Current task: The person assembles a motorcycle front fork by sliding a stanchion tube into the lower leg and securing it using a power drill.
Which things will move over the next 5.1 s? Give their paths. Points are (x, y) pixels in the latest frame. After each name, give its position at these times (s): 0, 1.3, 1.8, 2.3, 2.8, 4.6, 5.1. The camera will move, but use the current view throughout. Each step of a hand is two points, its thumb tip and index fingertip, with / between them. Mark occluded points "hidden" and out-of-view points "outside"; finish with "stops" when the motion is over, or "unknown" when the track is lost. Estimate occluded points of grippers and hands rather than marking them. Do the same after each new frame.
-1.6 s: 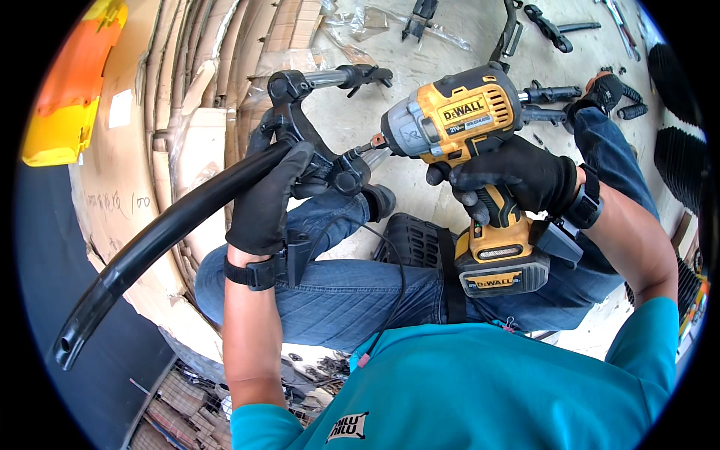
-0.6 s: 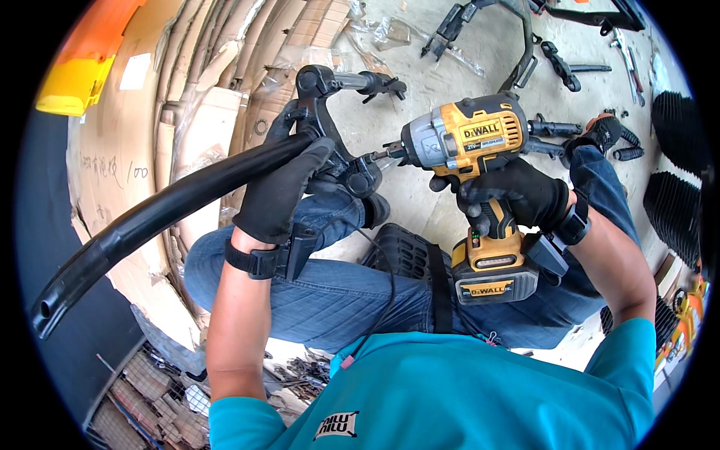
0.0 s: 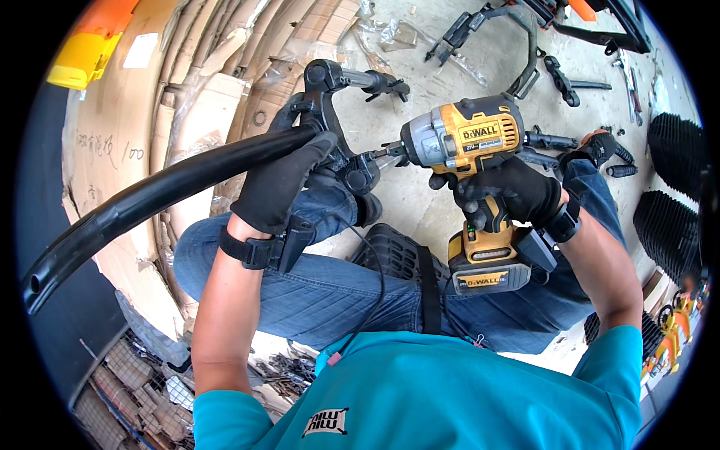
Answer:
front fork assembly with long black stem: (331, 128) (329, 127) (329, 127) (331, 128) (328, 134) (308, 132) (321, 129)
yellow DeWalt impact driver: (472, 155) (482, 159) (481, 157) (484, 157) (512, 162) (479, 234) (489, 227)
left hand: (323, 143)/(310, 107) (327, 140)/(314, 103) (325, 143)/(313, 108) (326, 138)/(324, 117) (318, 142)/(325, 134) (286, 148)/(296, 137) (309, 145)/(313, 131)
right hand: (467, 190)/(444, 184) (468, 194)/(444, 173) (464, 189)/(448, 182) (466, 189)/(450, 176) (493, 196)/(475, 178) (476, 241)/(462, 224) (501, 199)/(484, 188)

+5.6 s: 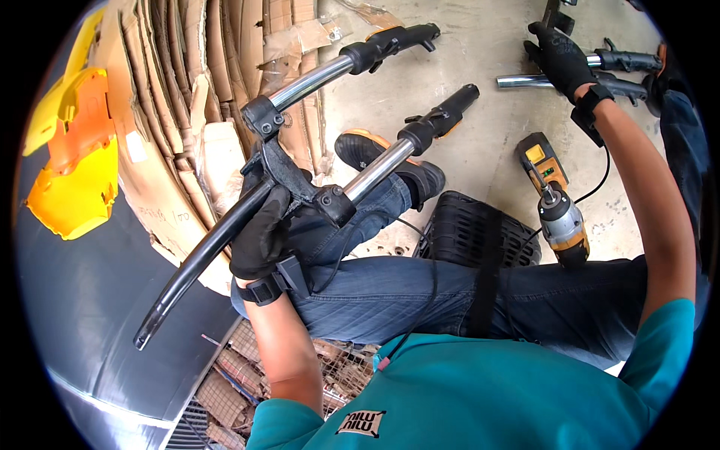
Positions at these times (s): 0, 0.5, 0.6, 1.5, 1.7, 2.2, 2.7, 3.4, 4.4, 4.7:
front fork assembly with long black stem: (288, 174) (293, 168) (293, 164) (288, 171) (289, 169) (291, 165) (298, 162) (296, 160) stops
small black bolt: hidden hidden hidden (405, 86) (405, 88) (493, 46) (529, 59) stops
left hand: (269, 196)/(271, 173) (281, 189)/(279, 156) (286, 189)/(283, 152) (284, 190)/(280, 156) (283, 190)/(281, 155) (285, 191)/(282, 155) (287, 183)/(286, 153) (282, 183)/(284, 155) (284, 179)/(291, 153) (286, 179)/(295, 156)
right hand: (532, 43)/(532, 28) (537, 47)/(532, 36) (536, 50)/(533, 37) (414, 93)/(388, 73) (411, 96)/(388, 77) (496, 51)/(490, 40) (353, 181)/(350, 179) (395, 134)/(383, 135) (410, 120)/(415, 124) outside/(518, 18)

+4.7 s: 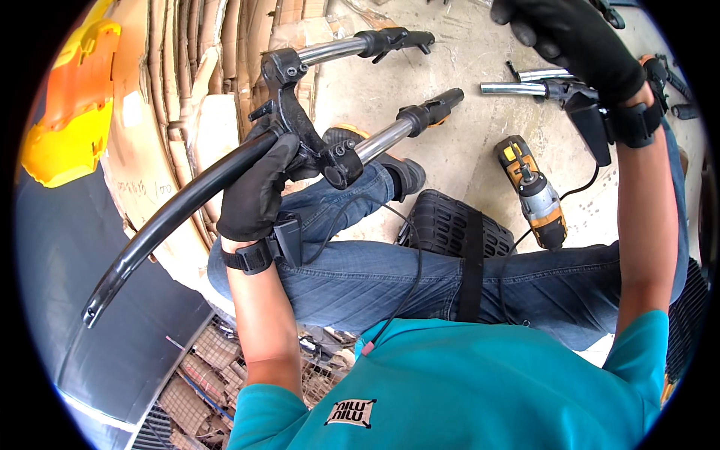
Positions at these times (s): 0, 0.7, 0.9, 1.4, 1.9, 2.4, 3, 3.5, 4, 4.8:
front fork assembly with long black stem: (298, 124) (274, 126) (267, 126) (267, 131) (269, 129) (285, 130) (286, 132) (288, 132) (306, 120) (319, 104)
small black bolt: (512, 71) (512, 71) (512, 71) (512, 71) (512, 71) (512, 71) (508, 66) (504, 62) (520, 55) (520, 55)
small black bolt: (587, 123) (587, 123) (587, 123) (580, 119) (574, 115) hidden hidden hidden hidden hidden
left hand: (287, 143)/(297, 126) (264, 171)/(268, 139) (260, 169)/(266, 144) (256, 176)/(257, 144) (257, 164)/(262, 139) (268, 158)/(277, 137) (269, 158)/(279, 141) (270, 155)/(277, 134) (294, 141)/(294, 111) (300, 107)/(303, 89)
right hand: outside/(504, 19) (595, 141)/(599, 149) (594, 138)/(598, 135) (577, 119)/(576, 127) (578, 114)/(574, 119) (562, 108)/(565, 114) (505, 66)/(511, 60) (509, 67)/(507, 58) (543, 55)/(540, 56) (586, 131)/(588, 127)

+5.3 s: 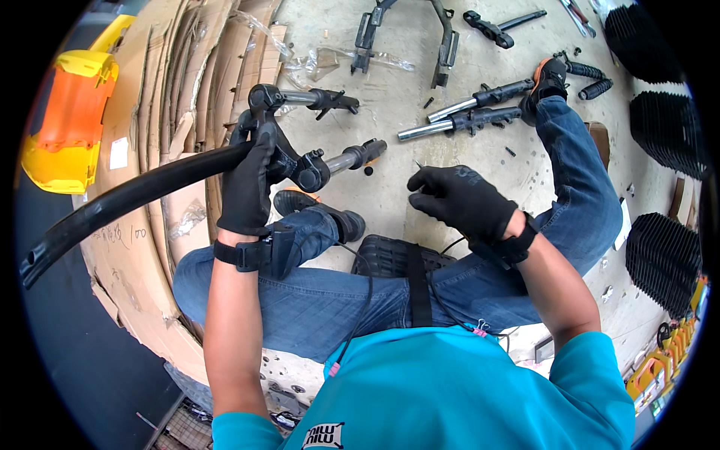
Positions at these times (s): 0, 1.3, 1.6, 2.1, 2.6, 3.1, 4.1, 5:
front fork assembly with long black stem: (279, 142) (153, 204) (173, 216) (207, 160) (140, 192) (102, 214) (105, 225) (93, 214)
left hand: (266, 128)/(266, 117) (83, 303)/(125, 235) (98, 326)/(123, 257) (107, 310)/(101, 232) (62, 289)/(76, 280) (76, 321)/(76, 271) (162, 234)/(152, 258) (113, 237)/(119, 243)
right hand: (417, 200)/(419, 191) (396, 171)/(388, 141) (392, 165)/(379, 118) (354, 257)/(318, 215) (335, 279)/(318, 248) (216, 300)/(216, 279) (218, 210)/(217, 189) (305, 177)/(301, 164)

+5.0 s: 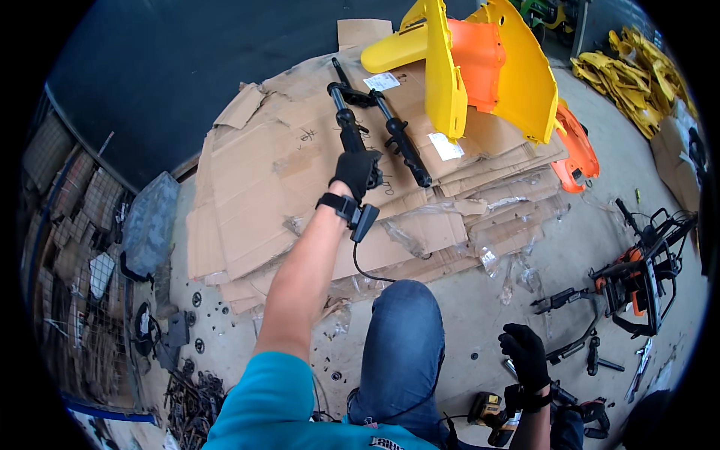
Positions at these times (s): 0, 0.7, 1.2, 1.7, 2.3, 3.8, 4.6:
front fork assembly with long black stem: (356, 97) (366, 91) (363, 92) (373, 109) stops
left hand: (379, 151)/(375, 159) (397, 154)/(396, 166) (415, 175)/(401, 181) (448, 209)/(433, 216) (571, 365)/(581, 342) (586, 345)/(593, 329) (578, 361)/(594, 344)
right hand: (506, 338)/(507, 329) (505, 349)/(505, 342) (508, 364)/(509, 355) (514, 366)/(516, 358) (623, 403)/(624, 391) (540, 413)/(543, 414) (529, 392)/(534, 384)

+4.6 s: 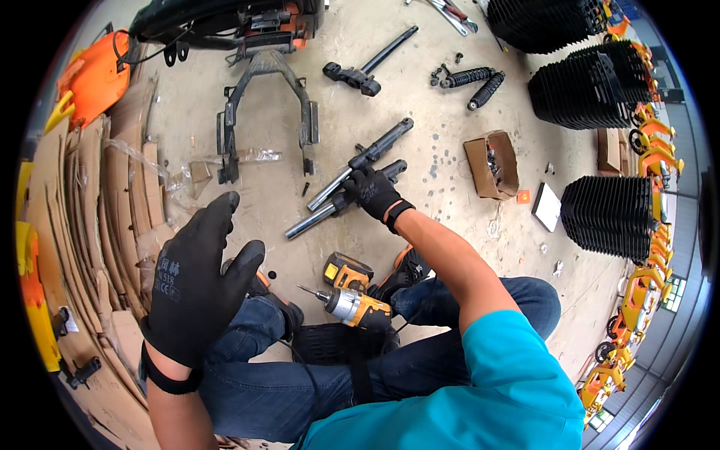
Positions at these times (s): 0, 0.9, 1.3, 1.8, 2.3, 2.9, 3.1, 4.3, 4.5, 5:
fork leg with chrome tube: (344, 199) (376, 197) (453, 137) (457, 130) (461, 120) stops
fork leg with chrome tube: (362, 161) (362, 161) (362, 161) (362, 161) (362, 161) (370, 162) (389, 138) (432, 114) stops
black triple clamp with steering stem: (363, 70) (363, 70) (363, 70) (363, 70) (363, 70) (363, 70) (363, 70) (365, 112) (372, 132) (380, 137)
left hand: (250, 249)/(233, 194) (264, 254)/(248, 201) (264, 257)/(251, 207) (261, 269)/(249, 217) (267, 279)/(254, 223) (269, 281)/(252, 231) (269, 284)/(251, 232) (268, 288)/(252, 235) (265, 286)/(251, 233) (266, 296)/(252, 242)
right hand: (356, 192)/(347, 182) (396, 193)/(392, 185) (424, 146)/(423, 148) (444, 126)/(445, 127) (388, 144)/(386, 132) (351, 169)/(352, 170) (374, 148)/(374, 150) (378, 139)/(381, 136) (392, 159)/(394, 154) (408, 170)/(415, 155)

